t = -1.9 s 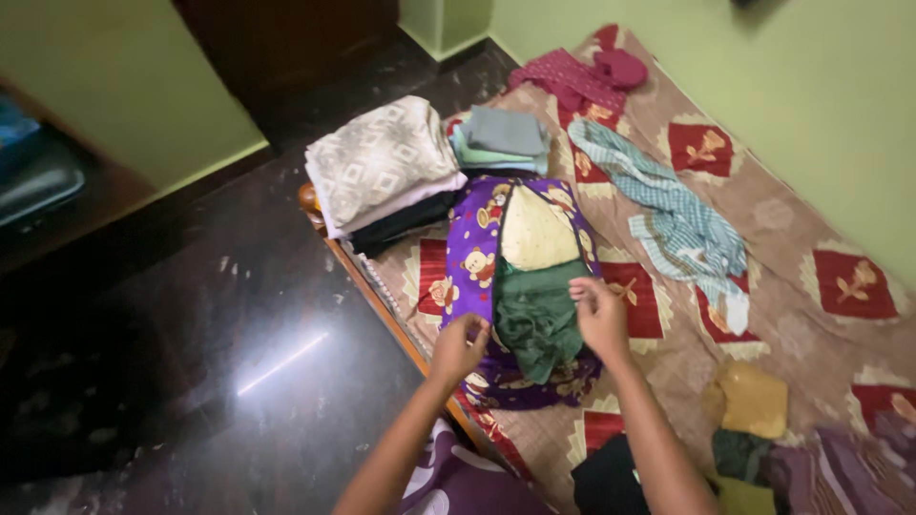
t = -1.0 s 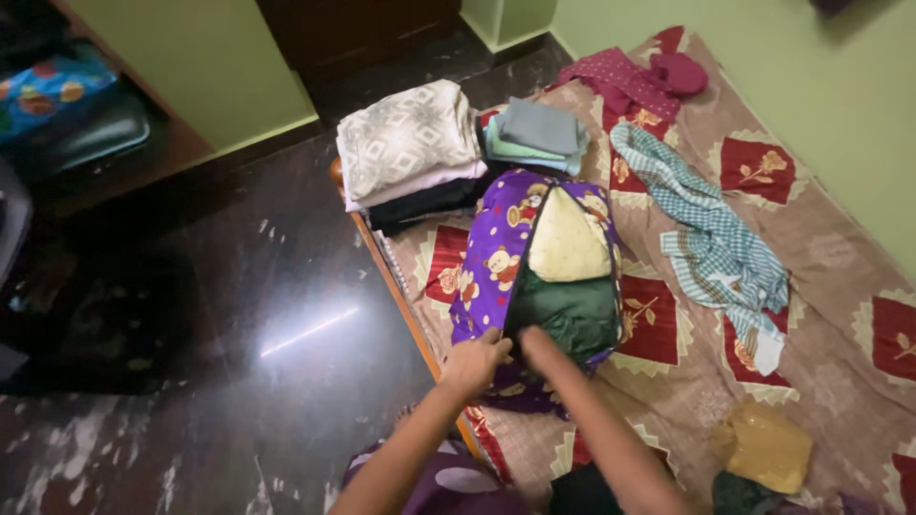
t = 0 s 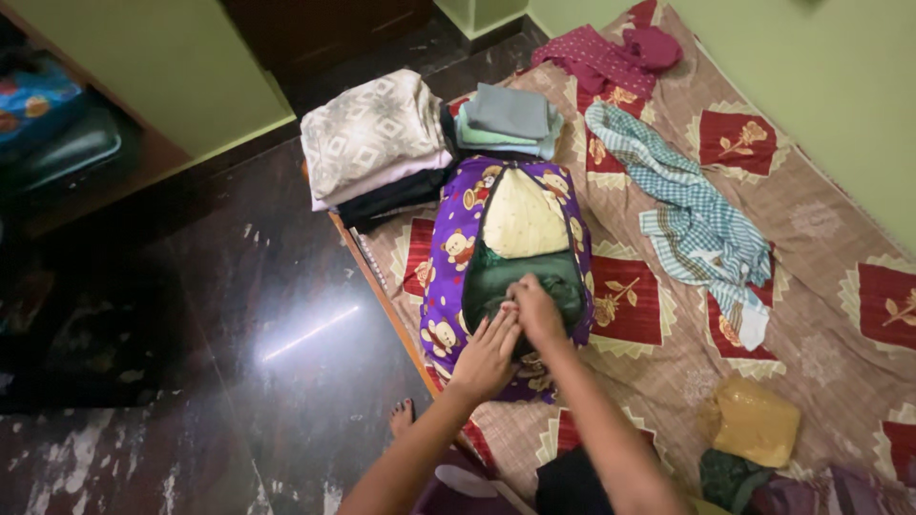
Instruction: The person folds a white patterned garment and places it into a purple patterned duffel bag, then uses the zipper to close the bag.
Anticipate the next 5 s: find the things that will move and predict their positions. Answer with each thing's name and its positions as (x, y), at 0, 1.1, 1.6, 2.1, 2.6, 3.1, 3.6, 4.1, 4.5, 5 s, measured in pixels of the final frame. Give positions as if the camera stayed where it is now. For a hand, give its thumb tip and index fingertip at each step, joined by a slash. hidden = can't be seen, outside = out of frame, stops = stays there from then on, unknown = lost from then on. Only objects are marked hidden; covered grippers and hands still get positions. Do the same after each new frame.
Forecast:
purple teddy-print duffel bag: (507, 278) (510, 299) (504, 291) (508, 288) (511, 298) (507, 306) (511, 315) (509, 309) (508, 290) (521, 297)
dark green garment: (524, 292) (526, 327) (526, 324) (526, 324) (526, 324) (518, 337) (521, 354) stops
left hand: (514, 363)/(521, 324) (541, 376)/(539, 341) (471, 356)/(469, 347) (475, 346)/(477, 340) (493, 355)/(493, 349) (488, 344)/(484, 334) (486, 270)/(467, 254) (493, 270)/(490, 266) (487, 226)/(488, 227) (510, 211)/(509, 206)
right hand: (509, 299)/(510, 292) (575, 364)/(581, 366) (528, 355)/(526, 347) (510, 366)/(512, 359) (541, 395)/(536, 395) (515, 344)/(516, 332) (503, 282)/(513, 235) (489, 309)/(494, 269) (536, 205)/(534, 201) (527, 217)/(528, 216)

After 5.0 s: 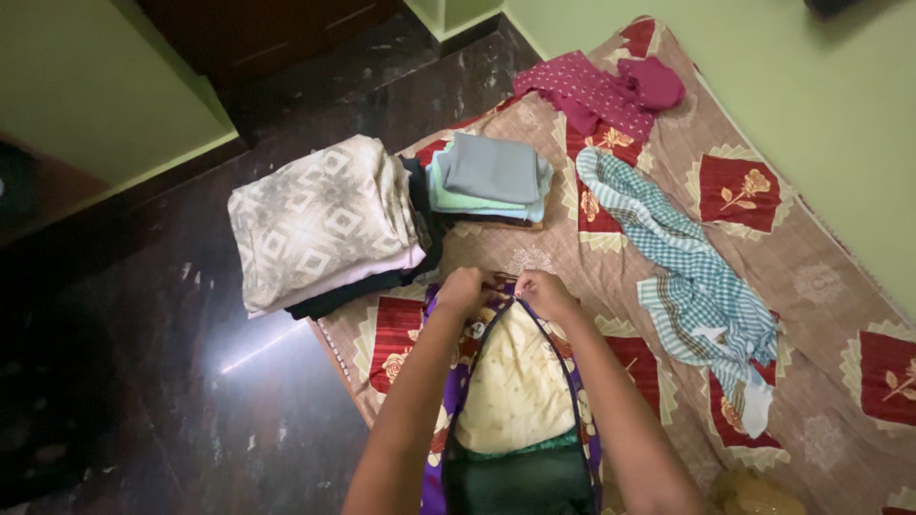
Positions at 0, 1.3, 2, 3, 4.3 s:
purple teddy-print duffel bag: (511, 393) (516, 400) (508, 404) (512, 422) (501, 429)
left hand: (497, 294)/(495, 285) (513, 291)/(513, 287) (502, 296)/(485, 275) (485, 454)/(485, 469) (453, 500)/(447, 455)
right hand: (515, 292)/(516, 290) (524, 289)/(526, 286) (542, 350)/(560, 322) (535, 351)/(541, 346) (611, 491)/(637, 486)

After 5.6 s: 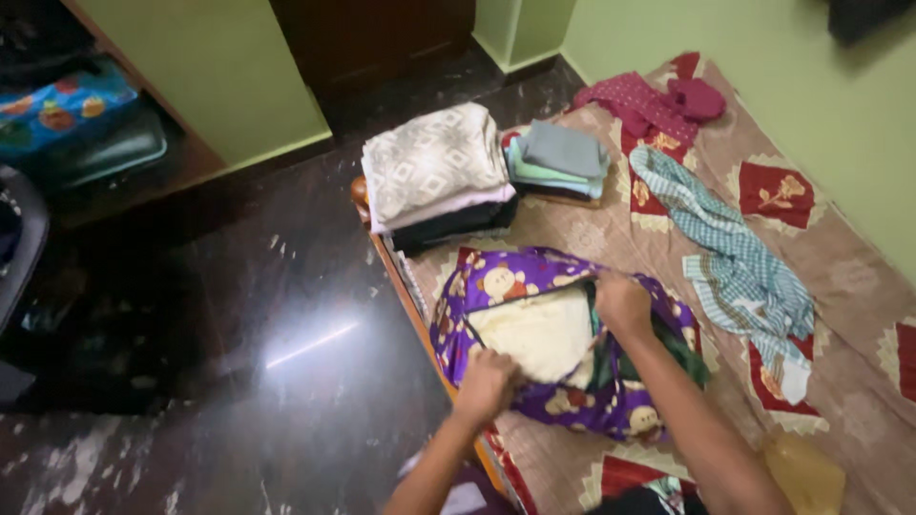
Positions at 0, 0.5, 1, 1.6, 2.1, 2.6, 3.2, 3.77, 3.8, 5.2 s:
purple teddy-print duffel bag: (564, 340) (533, 270) (527, 276) (523, 276) (545, 295) (543, 293) (536, 290) (540, 286) (540, 286) (515, 289)
dark green garment: (651, 348) (651, 348) (651, 348) (651, 348) (651, 348) (651, 348) (651, 348) (605, 240) (607, 240) (598, 281)
left hand: (522, 383)/(515, 380) (535, 329)/(531, 327) (519, 325)/(515, 322) (521, 319)/(511, 307) (521, 328)/(492, 289) (519, 328)/(487, 273) (495, 315)/(481, 278) (580, 254)/(575, 220) (586, 244)/(581, 209) (602, 253)/(584, 219)
right hand: (600, 284)/(602, 280) (565, 230)/(565, 225) (553, 253)/(553, 238) (508, 282)/(493, 256) (499, 299)/(493, 270) (507, 302)/(508, 259) (499, 299)/(497, 269) (567, 269)/(585, 234) (567, 270)/(585, 234) (615, 251)/(622, 248)

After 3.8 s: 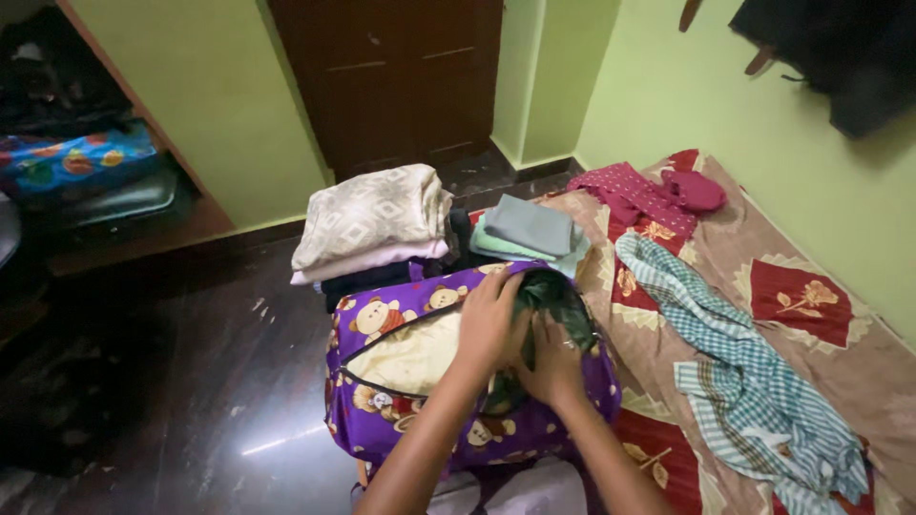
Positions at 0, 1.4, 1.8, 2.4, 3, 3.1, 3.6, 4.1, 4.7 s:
dark green garment: (545, 315) (533, 363) (550, 354) (596, 348) stops
left hand: (523, 318)/(514, 274) (562, 340)/(541, 297) (565, 358)/(570, 320) (595, 355)/(588, 332) (594, 334)/(587, 342) (595, 333)/(588, 341) (593, 335)/(585, 340) stops
right hand: (512, 352)/(538, 314) (584, 341)/(595, 340) (611, 350)/(610, 353) (604, 350)/(602, 347) (600, 344)/(595, 340) (595, 347)/(595, 339) (600, 345)/(598, 341) (601, 341)/(598, 338) (638, 347)/(634, 342)

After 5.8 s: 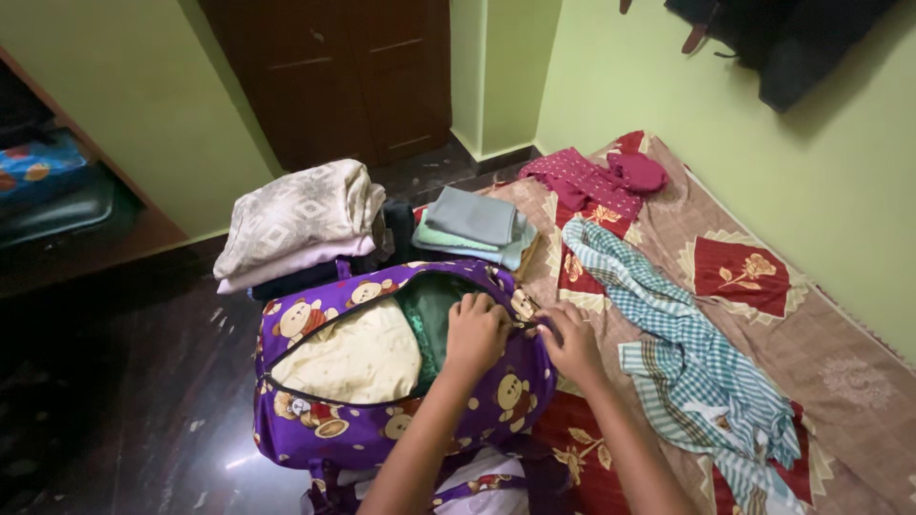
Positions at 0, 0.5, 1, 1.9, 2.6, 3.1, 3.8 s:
left hand: (505, 326)/(502, 318) (527, 361)/(506, 328) (490, 296)/(494, 268) (501, 319)/(488, 299) (543, 340)/(525, 333) (527, 331)/(526, 317) (528, 311)/(523, 308)
right hand: (542, 329)/(540, 315) (523, 327)/(527, 322) (535, 323)/(541, 323) (538, 324)/(540, 327) (552, 321)/(551, 322) (542, 329)/(539, 323) (541, 332)/(536, 313)

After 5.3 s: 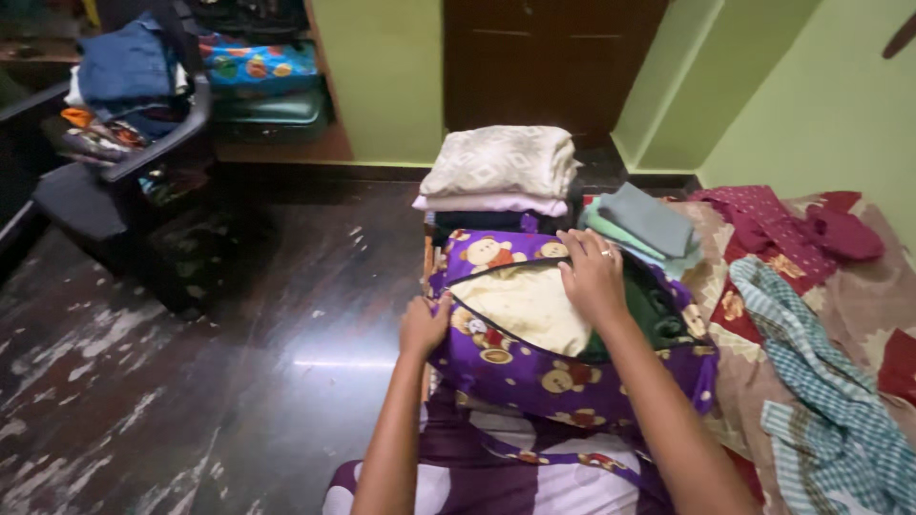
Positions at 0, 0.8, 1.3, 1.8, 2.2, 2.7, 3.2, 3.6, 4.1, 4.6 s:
purple teddy-print duffel bag: (567, 326) (568, 337) (558, 328) (556, 335) (551, 329) (548, 337) (547, 343) (557, 343) (548, 342) (545, 340)
dark green garment: (644, 308) (644, 308) (644, 308) (644, 308) (644, 308) (644, 308) (644, 308) (646, 285) (640, 297) (603, 311)
left hand: (447, 296)/(430, 306) (539, 368)/(540, 362) (551, 345)/(541, 346) (544, 333)/(533, 321) (538, 339)/(524, 279) (521, 328)/(512, 287) (523, 346)/(507, 282) (593, 279)/(575, 235) (568, 297)/(574, 286) (575, 305)/(590, 290)
right hand: (564, 267)/(562, 237) (560, 291)/(549, 276) (549, 307)/(539, 299) (539, 292)/(540, 272) (543, 333)/(537, 308) (539, 338)/(531, 316) (568, 321)/(577, 289) (572, 327)/(577, 293) (576, 326)/(581, 297) (591, 323)/(619, 292)

